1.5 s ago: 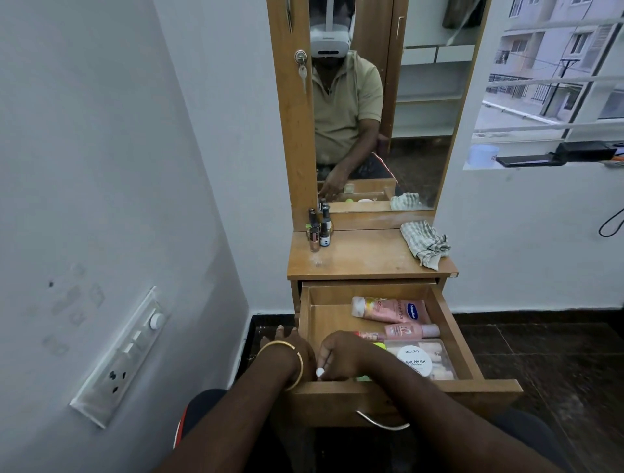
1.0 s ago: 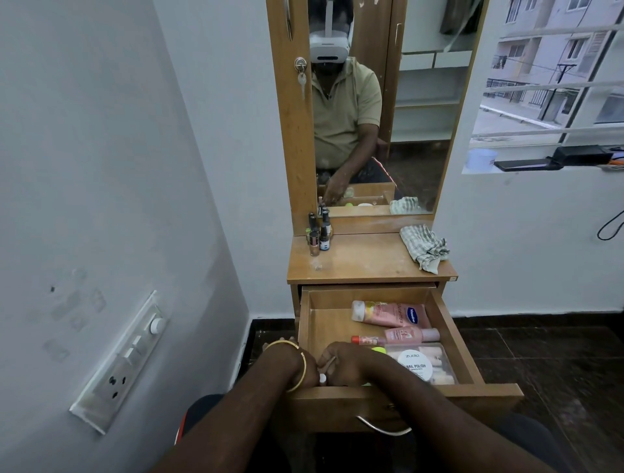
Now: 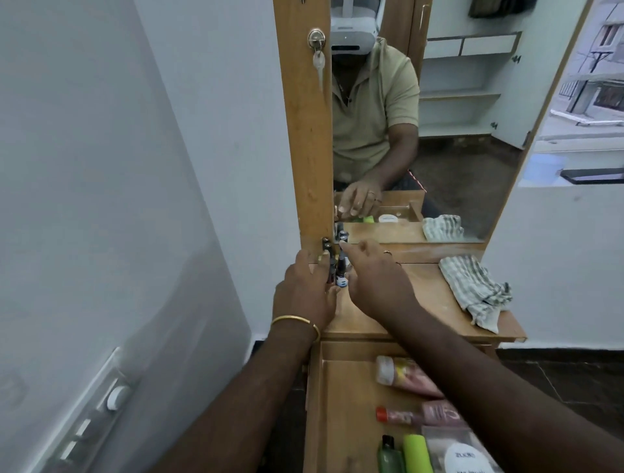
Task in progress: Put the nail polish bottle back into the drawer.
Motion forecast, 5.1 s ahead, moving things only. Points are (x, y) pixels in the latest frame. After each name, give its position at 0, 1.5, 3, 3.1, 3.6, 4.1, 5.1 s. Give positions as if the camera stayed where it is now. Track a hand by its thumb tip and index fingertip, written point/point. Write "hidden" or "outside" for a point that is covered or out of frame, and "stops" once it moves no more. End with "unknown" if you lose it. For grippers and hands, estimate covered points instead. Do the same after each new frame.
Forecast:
pale nail polish bottle with dark cap: (346, 261) (346, 261) (346, 261) (343, 263) (352, 272) (359, 367) (345, 456)
glittery nail polish bottle with dark cap: hidden (327, 257) (327, 257) (327, 256) (329, 296) (332, 352) hidden
small black-capped nail polish bottle: (341, 274) (346, 470) hidden hidden hidden outside outside
brown nail polish bottle: (328, 271) hidden hidden hidden hidden outside outside
left hand: (335, 285)/(324, 253) (324, 472)/(321, 445) (331, 275)/(332, 249) (331, 276)/(332, 253) (341, 282)/(341, 264) (338, 373)/(345, 368) (325, 444)/(328, 433)
right hand: (352, 274)/(344, 240) (349, 472)/(346, 468) (355, 274)/(344, 243) (352, 273)/(342, 249) (347, 276)/(347, 264) (353, 365)/(351, 336) (347, 464)/(342, 443)

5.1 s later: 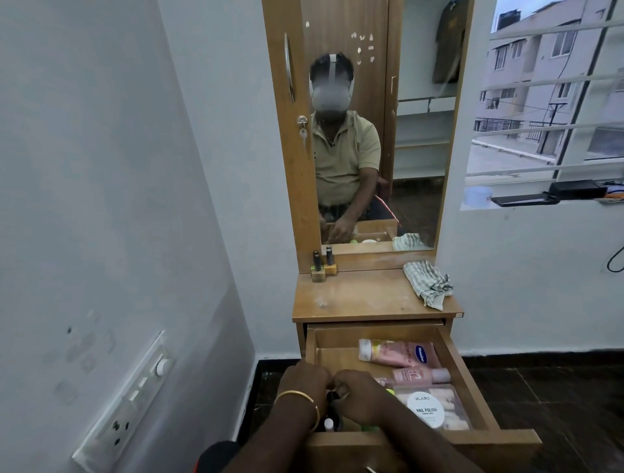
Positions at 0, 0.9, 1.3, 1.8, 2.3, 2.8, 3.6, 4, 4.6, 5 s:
orange nail polish bottle: (331, 264) (331, 264) (331, 264) (331, 264) (331, 264) (331, 264) (331, 264) (331, 264) (329, 273) (325, 365)
beige nail polish bottle: (318, 271) (318, 271) (318, 271) (318, 271) (313, 284) (324, 387) stops
left hand: (318, 390)/(320, 386) (274, 334)/(283, 333) (276, 317)/(287, 308) (274, 317)/(290, 308) stops
right hand: (334, 402)/(331, 393) (343, 393)/(336, 393) (325, 351)/(325, 342) (308, 270)/(312, 244) (310, 273)/(310, 269) (316, 373)/(317, 371) (314, 321)/(318, 307) (318, 270)/(325, 243) (325, 263)/(325, 259) (322, 357)/(317, 350)

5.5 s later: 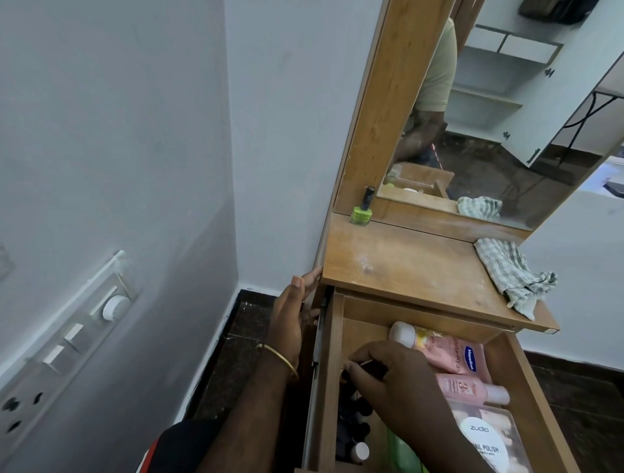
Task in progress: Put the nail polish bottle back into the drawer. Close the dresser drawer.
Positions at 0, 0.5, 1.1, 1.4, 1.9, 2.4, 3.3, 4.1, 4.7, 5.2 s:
green nail polish bottle: (363, 211) (363, 211) (363, 207) (360, 210) (362, 248) (358, 345) (351, 359) stops
small red-capped tube: (409, 382) (409, 382) (409, 382) (409, 382) (409, 382) hidden hidden (406, 388) (407, 396) (427, 405)
left hand: (299, 274)/(321, 264) (297, 275)/(321, 265) (298, 273)/(323, 266) (298, 272)/(324, 266) (297, 274)/(326, 267) (299, 275)/(326, 268) (307, 277)/(321, 268) (289, 342)/(299, 339) (298, 350)/(313, 352) (302, 351)/(316, 357)
right hand: (349, 368)/(347, 373) (362, 307)/(362, 301) (356, 207)/(364, 192) (361, 195)/(367, 188) (372, 228)/(374, 228) (366, 331)/(369, 328) (358, 336)/(363, 342) (413, 383)/(408, 387) (410, 390)/(411, 391) (477, 466)/(460, 424)

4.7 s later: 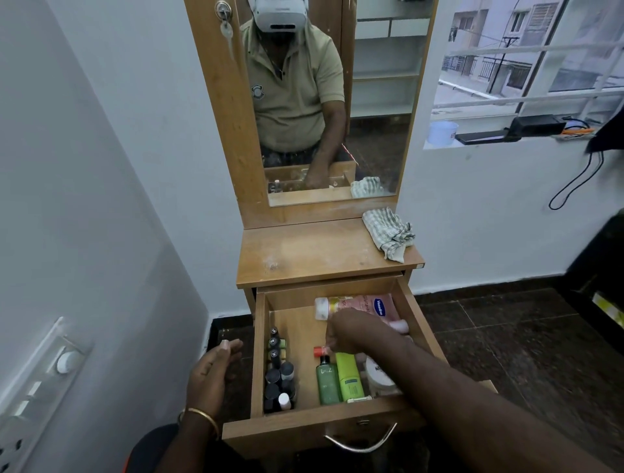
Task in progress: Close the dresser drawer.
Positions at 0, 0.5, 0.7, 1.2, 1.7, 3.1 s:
wooden dresser drawer: (341, 363) (341, 363) (341, 363) (341, 363) (340, 362) (331, 295)
left hand: (224, 345)/(240, 343) (229, 345)/(245, 346) (229, 346)/(246, 347) (232, 340)/(244, 338) (306, 407)/(309, 304) (305, 296)/(297, 246)
right hand: (330, 346)/(333, 347) (372, 380)/(362, 356) (387, 388)/(375, 362) (389, 376)/(382, 351) (376, 405)/(334, 335) (340, 290)/(337, 239)

